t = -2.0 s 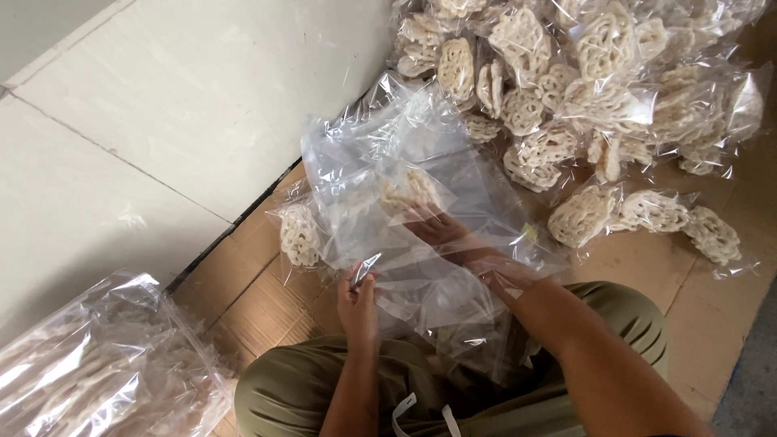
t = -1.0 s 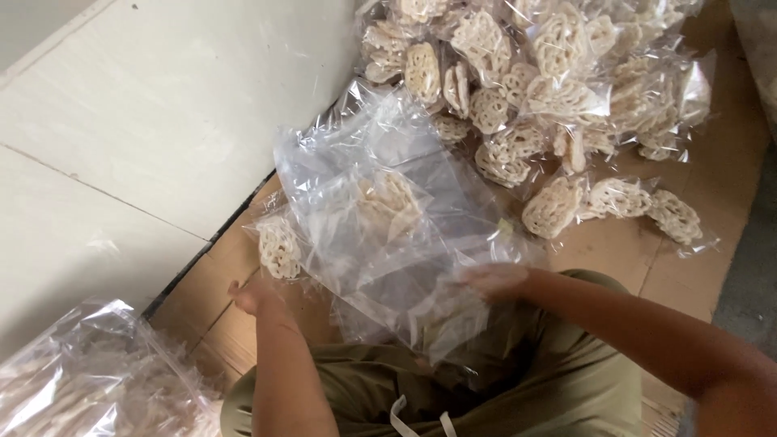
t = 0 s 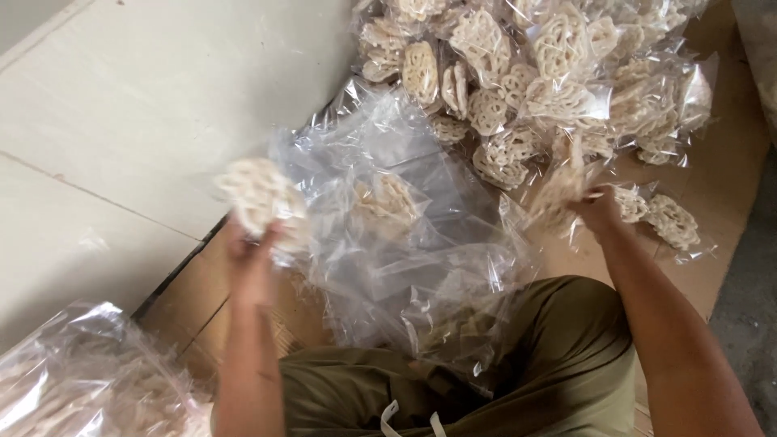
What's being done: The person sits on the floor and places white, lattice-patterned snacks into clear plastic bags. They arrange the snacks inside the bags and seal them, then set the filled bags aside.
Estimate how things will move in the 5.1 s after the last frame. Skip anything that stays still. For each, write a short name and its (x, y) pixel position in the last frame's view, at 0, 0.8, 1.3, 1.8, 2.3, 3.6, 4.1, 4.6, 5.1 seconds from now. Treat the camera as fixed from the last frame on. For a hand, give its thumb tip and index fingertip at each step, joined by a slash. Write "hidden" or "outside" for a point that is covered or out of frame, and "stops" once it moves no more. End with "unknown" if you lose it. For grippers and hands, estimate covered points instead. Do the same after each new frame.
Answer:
wrapped lattice snack packet: (263, 200) (400, 368) (432, 374) (436, 371) (442, 384) (425, 385) (420, 385) (419, 385) (397, 344)
wrapped lattice snack packet: (559, 194) (426, 290) (420, 311) (427, 313) (428, 327) (425, 321) (419, 319) (419, 315) (404, 294)
left hand: (277, 225)/(236, 206) (390, 391)/(393, 331) (419, 396)/(421, 338) (423, 391)/(419, 329) (423, 400)/(422, 325) (416, 402)/(420, 350) (409, 404)/(416, 342) (410, 407)/(413, 350) (399, 358)/(394, 309)
right hand: (565, 199)/(591, 191) (443, 311)/(436, 283) (453, 281)/(435, 260) (469, 256)/(462, 253) (419, 282)/(416, 280) (433, 285)/(425, 275) (413, 268)/(416, 268) (421, 263)/(414, 258) (452, 288)/(427, 255)

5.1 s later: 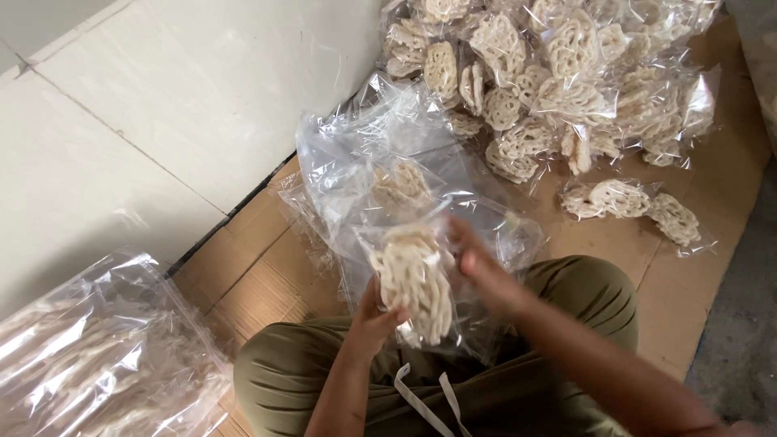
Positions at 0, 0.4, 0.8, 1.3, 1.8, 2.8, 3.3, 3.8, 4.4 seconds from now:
large clear plastic bag: (413, 218) (413, 218) (410, 240) (399, 227) (386, 231) (398, 232) (398, 237) (409, 231) (408, 235)
wrapped lattice snack packet: (413, 289) (428, 271) (531, 174) (530, 176) (508, 205) (435, 315) (423, 276) (447, 229) (457, 238)
wrapped lattice snack packet: (420, 249) (425, 240) (499, 184) (497, 185) (487, 188) (442, 273) (425, 251) (446, 208) (460, 215)
left hand: (412, 311)/(408, 271) (441, 286)/(391, 230) (358, 235)/(339, 234) (339, 212)/(292, 185) (402, 298)/(409, 279) (401, 228)/(389, 231) (396, 225)/(396, 224) (385, 225)/(387, 232) (369, 243)/(373, 245)
right hand: (464, 247)/(440, 223) (432, 287)/(444, 214) (544, 177)/(508, 177) (540, 176)/(514, 175) (502, 231)/(545, 161) (456, 283)/(434, 288) (430, 304)/(442, 245) (459, 258)/(458, 203) (466, 269)/(477, 198)

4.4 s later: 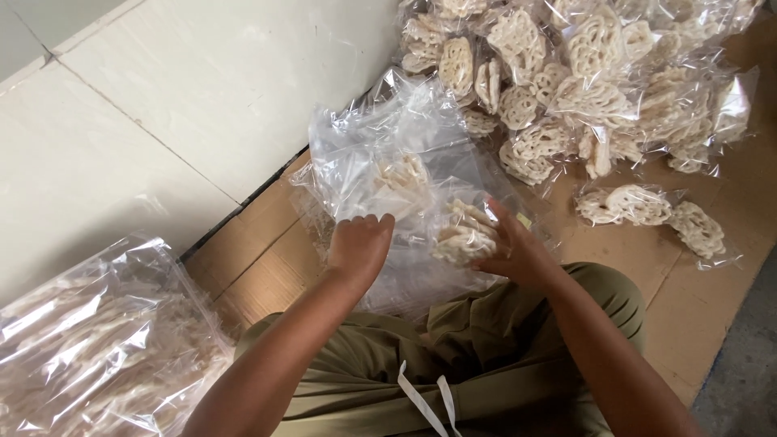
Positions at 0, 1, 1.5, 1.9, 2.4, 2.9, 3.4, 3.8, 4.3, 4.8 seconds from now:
large clear plastic bag: (410, 233) (405, 220) (408, 230) (404, 238) (418, 247) (426, 253) (427, 249) (430, 254) (429, 248) (423, 244)
wrapped lattice snack packet: (464, 239) (411, 234) (374, 214) (375, 221) (389, 215) (399, 228) (396, 222) (394, 224) (379, 211) (374, 211)
wrapped lattice snack packet: (469, 216) hidden hidden (390, 205) (405, 198) (418, 208) (409, 200) (408, 204) (399, 196) (397, 196)
left hand: (375, 239)/(379, 241) (440, 253)/(440, 227) (476, 308)/(474, 272) (344, 210)/(337, 243) (379, 227)/(359, 241) (380, 230)/(356, 238) (388, 240)/(370, 235) (387, 234)/(369, 238) (393, 229)/(378, 239) (385, 222)/(372, 237)
right hand: (472, 271)/(486, 199) (417, 263)/(424, 227) (371, 231)/(391, 183) (378, 236)/(398, 192) (406, 223)/(411, 212) (471, 240)/(455, 233) (447, 206)/(449, 202) (416, 254)/(426, 232) (408, 234)/(418, 225) (406, 226)/(411, 225)

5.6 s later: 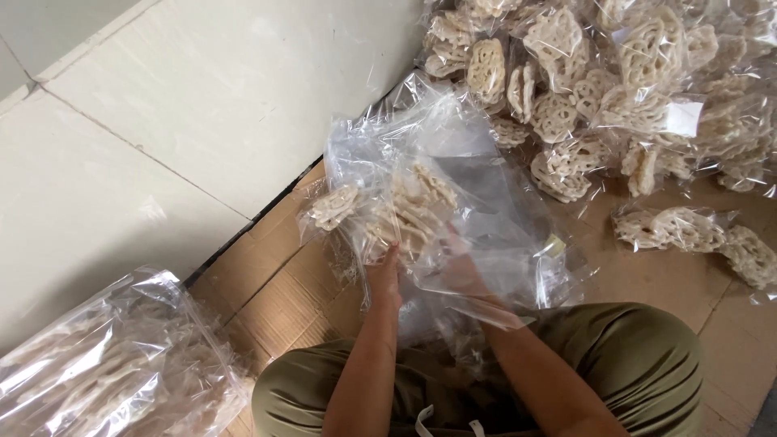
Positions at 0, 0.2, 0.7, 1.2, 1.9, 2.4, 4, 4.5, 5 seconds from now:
large clear plastic bag: (439, 257) (439, 259) (436, 256) (435, 255) (433, 247) (421, 260) stops
wrapped lattice snack packet: (391, 227) (391, 229) (387, 225) (390, 236) (379, 241) stops
wrapped lattice snack packet: (414, 209) (412, 211) (409, 207) (411, 213) (399, 217) stops
wrapped lattice snack packet: (334, 206) (334, 206) (334, 206) (331, 210) (285, 208) outside outside (371, 413) (299, 383)
wrapped lattice snack packet: (750, 255) (750, 255) (750, 255) (750, 255) (750, 255) (750, 255) (750, 255) (716, 292) (623, 266)
wrapped lattice snack packet: (671, 228) (671, 228) (671, 228) (671, 228) (671, 228) (671, 228) (671, 228) (671, 228) (559, 253)
left hand: (398, 244)/(392, 258) (398, 245)/(393, 256) (395, 243)/(377, 248) (307, 231)/(313, 240) (244, 226)/(245, 226) (261, 343)/(266, 319) (440, 272)/(478, 262) unknown
right hand: (434, 251)/(450, 224) (443, 229)/(436, 245) (419, 255)/(443, 220) (418, 255)/(441, 231) (426, 266)/(443, 231) (522, 384)/(514, 356) (498, 369)/(530, 271) (697, 277)/(773, 289) (578, 245)/(621, 251)

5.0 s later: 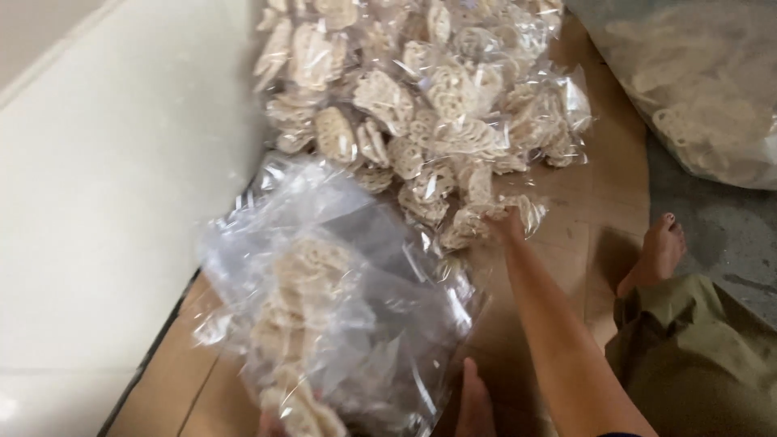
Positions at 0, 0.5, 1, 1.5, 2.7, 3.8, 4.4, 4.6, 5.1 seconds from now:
wrapped lattice snack packet: (303, 410) (355, 336) (341, 340) (337, 360) (476, 351) (463, 337) (450, 336) (448, 334) (452, 330)
wrapped lattice snack packet: (520, 215) (519, 168) (512, 178) (513, 175) (451, 287) (451, 283) (445, 295) stops
wrapped lattice snack packet: (471, 223) (479, 171) (465, 177) (468, 197) stops
left hand: (281, 402)/(300, 374) (322, 331)/(341, 316) (309, 341)/(317, 312) (303, 354)/(328, 333) (488, 368)/(476, 343) (467, 353)/(434, 297) (454, 336)/(440, 315) (451, 331)/(430, 304) (461, 330)/(441, 308)
right hand: (481, 211)/(511, 203) (510, 164)/(531, 159) (498, 184)/(508, 183) (510, 187)/(510, 183) (478, 274)/(453, 247) (461, 256)/(452, 252) (520, 206)/(500, 203) (548, 241)/(563, 219) (489, 333)/(452, 262)

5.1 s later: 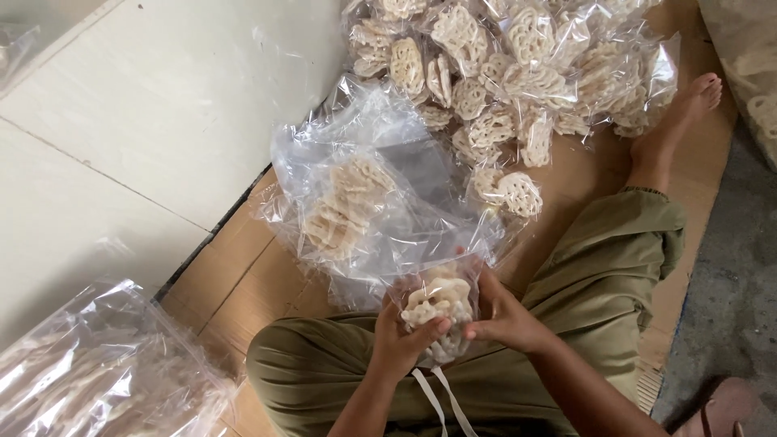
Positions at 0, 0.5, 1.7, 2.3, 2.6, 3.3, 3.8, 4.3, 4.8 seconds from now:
large clear plastic bag: (379, 233) (379, 233) (379, 233) (379, 233) (379, 233) (380, 237) (384, 239) (381, 249) (385, 235)
wrapped lattice snack packet: (331, 227) (331, 227) (331, 227) (331, 227) (331, 227) (331, 227) (331, 227) (331, 227) (350, 208)
wrapped lattice snack packet: (348, 203) (348, 203) (348, 203) (348, 203) (348, 203) (348, 203) (348, 203) (348, 203) (364, 190)
wrapped lattice snack packet: (436, 318) (420, 339) (462, 323) (447, 337) (440, 348) (518, 309) (453, 288) (430, 281) (426, 273)
wrapped lattice snack packet: (443, 279) (486, 295) (481, 344) (466, 328) (452, 321) (524, 288) hidden hidden hidden
left hand: (445, 321)/(434, 295) (401, 328)/(410, 295) (457, 325)/(412, 278) (412, 301)/(408, 291) (402, 299)/(400, 286) (412, 323)/(441, 301) (409, 297)/(427, 268) (345, 279)/(326, 273) (344, 231)/(334, 226)
right hand: (469, 333)/(459, 252) (501, 267)/(482, 260) (484, 387)/(479, 297) (454, 377)/(459, 308) (447, 369)/(447, 307) (538, 340)/(528, 291) (457, 306)/(457, 269) (436, 308)/(441, 263) (430, 302)/(433, 254)

